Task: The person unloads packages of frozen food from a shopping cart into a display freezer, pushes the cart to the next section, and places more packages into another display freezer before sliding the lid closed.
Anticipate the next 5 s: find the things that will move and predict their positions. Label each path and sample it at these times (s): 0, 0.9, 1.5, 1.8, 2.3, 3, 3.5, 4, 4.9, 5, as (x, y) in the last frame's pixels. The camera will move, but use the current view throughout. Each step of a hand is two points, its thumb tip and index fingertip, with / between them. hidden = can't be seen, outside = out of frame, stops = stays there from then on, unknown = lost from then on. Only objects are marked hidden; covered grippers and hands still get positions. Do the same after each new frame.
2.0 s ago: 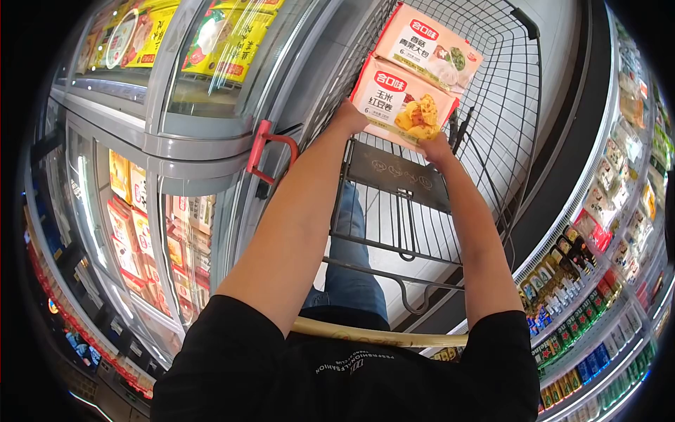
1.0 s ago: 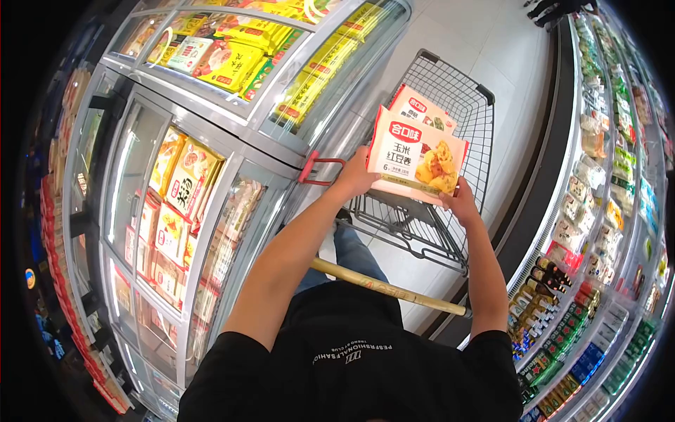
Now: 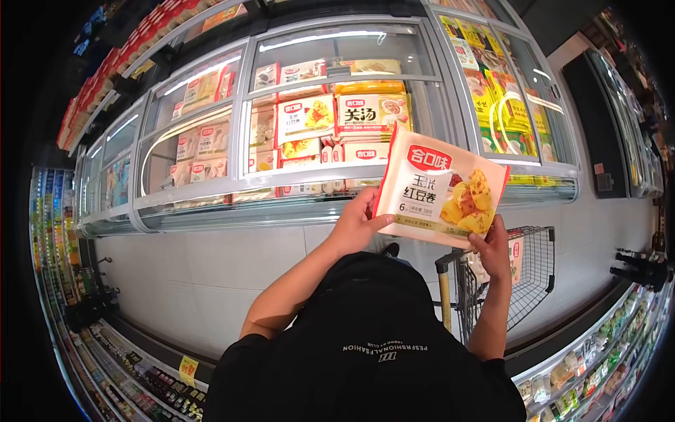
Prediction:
corn and red bean roll package: (441, 190) (321, 148) (308, 115) (307, 113) (305, 124) (304, 123) (303, 119) stops
left hand: (392, 217)/(388, 200) (283, 171)/(284, 165) (278, 121)/(278, 123) (278, 122)/(279, 121) (277, 139)/(277, 135) (282, 138)/(279, 137) (282, 140)/(278, 138) (302, 132)/(302, 130) (454, 277)/(452, 272) (462, 291)/(460, 284)
right hand: (470, 234)/(478, 216) (354, 164)/(357, 148) (329, 121)/(334, 116) (324, 112)/(329, 105) (322, 126)/(329, 119) (323, 126)/(334, 120) (324, 137)/(334, 130) (321, 145)/(323, 135) (472, 266)/(476, 271) (479, 276)/(482, 283)

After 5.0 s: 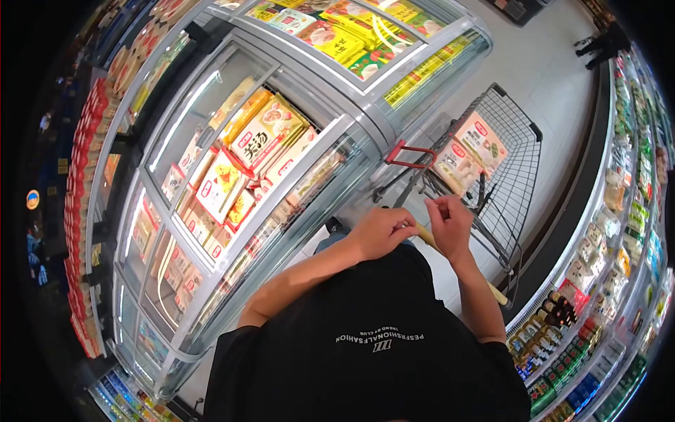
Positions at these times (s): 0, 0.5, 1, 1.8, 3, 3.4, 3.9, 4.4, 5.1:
mushroom and vegetable bun package: (482, 142) (482, 142) (482, 142) (482, 142) (490, 146) (498, 133) (307, 127) (262, 157) (296, 169)
left hand: (415, 233)/(411, 226) (449, 232)/(445, 219) (410, 248)/(409, 235) (477, 156)/(474, 142) (470, 142)/(465, 135) (470, 140)/(461, 129) (284, 179)/(271, 167) (246, 192)/(244, 191) (283, 202)/(273, 203)
right hand: (429, 202)/(436, 205) (466, 193)/(472, 197) (448, 202)/(453, 209) (505, 177)/(508, 183) (500, 173)/(503, 175) (519, 170)/(522, 173) (366, 126)/(376, 122) (290, 144)/(297, 134) (324, 152)/(326, 149)

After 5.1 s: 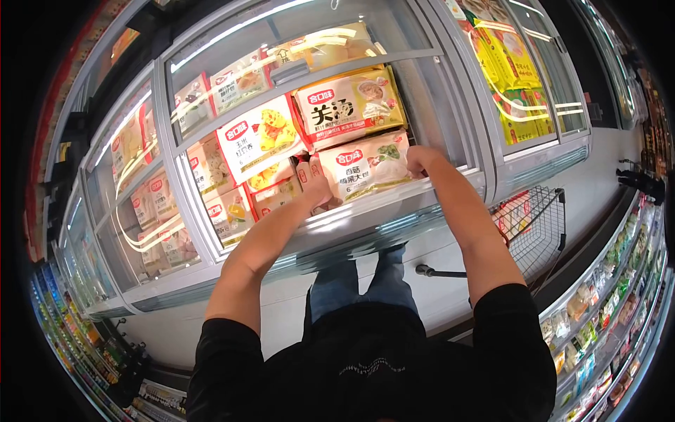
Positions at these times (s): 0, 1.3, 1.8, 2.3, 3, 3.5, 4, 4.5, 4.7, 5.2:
mushroom and vegetable bun package: (366, 168) (365, 163) (367, 152) stops
left hand: (338, 202)/(321, 193) (335, 182)/(331, 185) (307, 239)/(299, 225) (439, 307)/(444, 295) (505, 332)/(510, 322) (506, 326)/(514, 316) (509, 281)/(510, 265) (502, 257)/(498, 240) (496, 250)/(493, 235) (493, 242)/(489, 230)
right hand: (416, 175)/(418, 173) (384, 172)/(395, 157) (385, 218)/(395, 209) (462, 304)/(474, 296) (521, 302)/(524, 302) (517, 289)/(516, 289) (502, 275)/(502, 275) (495, 271)/(496, 273) stops

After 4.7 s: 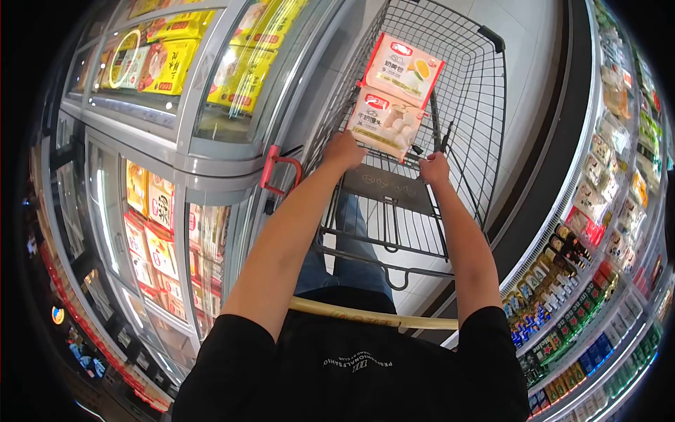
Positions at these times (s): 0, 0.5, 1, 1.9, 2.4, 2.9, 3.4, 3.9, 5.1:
milk steamed bun package: (385, 123) (385, 123) (386, 122) (386, 122) (401, 126) (385, 140) (160, 285) (176, 328) (163, 341)
left hand: (365, 152)/(350, 137) (366, 141)/(354, 131) (369, 141)/(358, 129) (365, 136)/(364, 125) (372, 134)/(369, 127) (326, 211)/(331, 161) (171, 340)/(161, 309) (189, 364)/(181, 342) (180, 369)/(170, 355)
right hand: (420, 160)/(430, 158) (420, 154)/(430, 152) (407, 153)/(417, 151) (396, 147)/(404, 141) (415, 145)/(422, 143) (437, 193)/(451, 178) (194, 315)/(186, 293) (192, 350)/(184, 332) (173, 356)/(157, 335)

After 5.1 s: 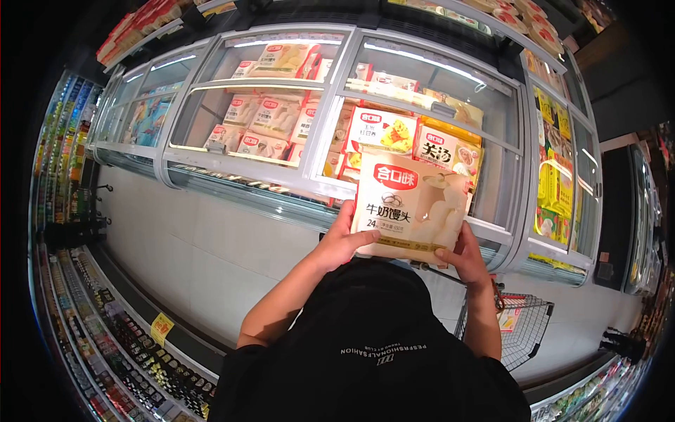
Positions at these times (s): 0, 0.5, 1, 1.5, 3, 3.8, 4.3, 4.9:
milk steamed bun package: (410, 207) (313, 189) (270, 191) (257, 191) (433, 192) (324, 169) (205, 158) (188, 154)
left hand: (377, 235)/(369, 199) (282, 212)/(287, 184) (249, 215)/(255, 196) (235, 213)/(239, 196) (409, 216)/(403, 178) (297, 189)/(299, 164) (185, 176)/(194, 163) (176, 168)/(183, 159)
right hand: (437, 253)/(444, 220) (339, 240)/(355, 202) (291, 238)/(307, 199) (273, 226)/(289, 200) (451, 231)/(457, 213) (353, 201)/(359, 182) (220, 177)/(237, 154) (196, 161)/(207, 149)

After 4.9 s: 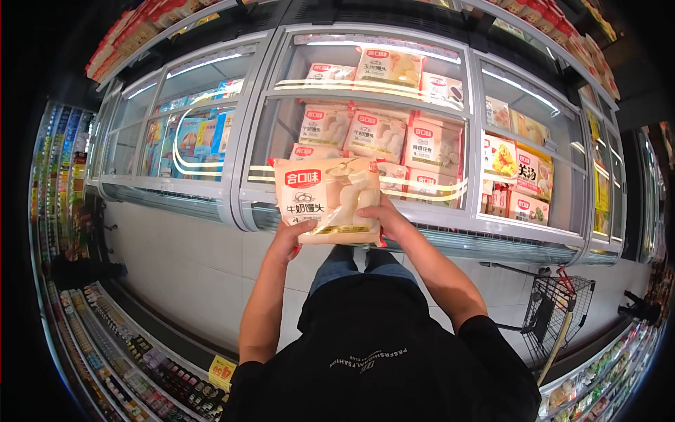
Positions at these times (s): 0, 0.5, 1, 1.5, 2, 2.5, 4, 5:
milk steamed bun package: (328, 199) (328, 156) (335, 88) (352, 157) (342, 130) (320, 126) hidden hidden
sliding glass freezer lid: (359, 148) (358, 132) (367, 79) (373, 77) (373, 77) (373, 77) (373, 77) hidden
left hand: (313, 223)/(311, 206) (312, 174)/(314, 160) (321, 101)/(326, 97) (341, 166)/(342, 162) (327, 134)/(326, 135) (306, 128)/(303, 129) (538, 298)/(539, 292) (581, 338)/(582, 335)
right hand: (358, 213)/(355, 191) (356, 168)/(354, 153) (362, 93)/(359, 90) (379, 159)/(374, 154) (356, 133)/(360, 131) (331, 127)/(350, 119) (537, 299)/(545, 294) (578, 338)/(581, 338)

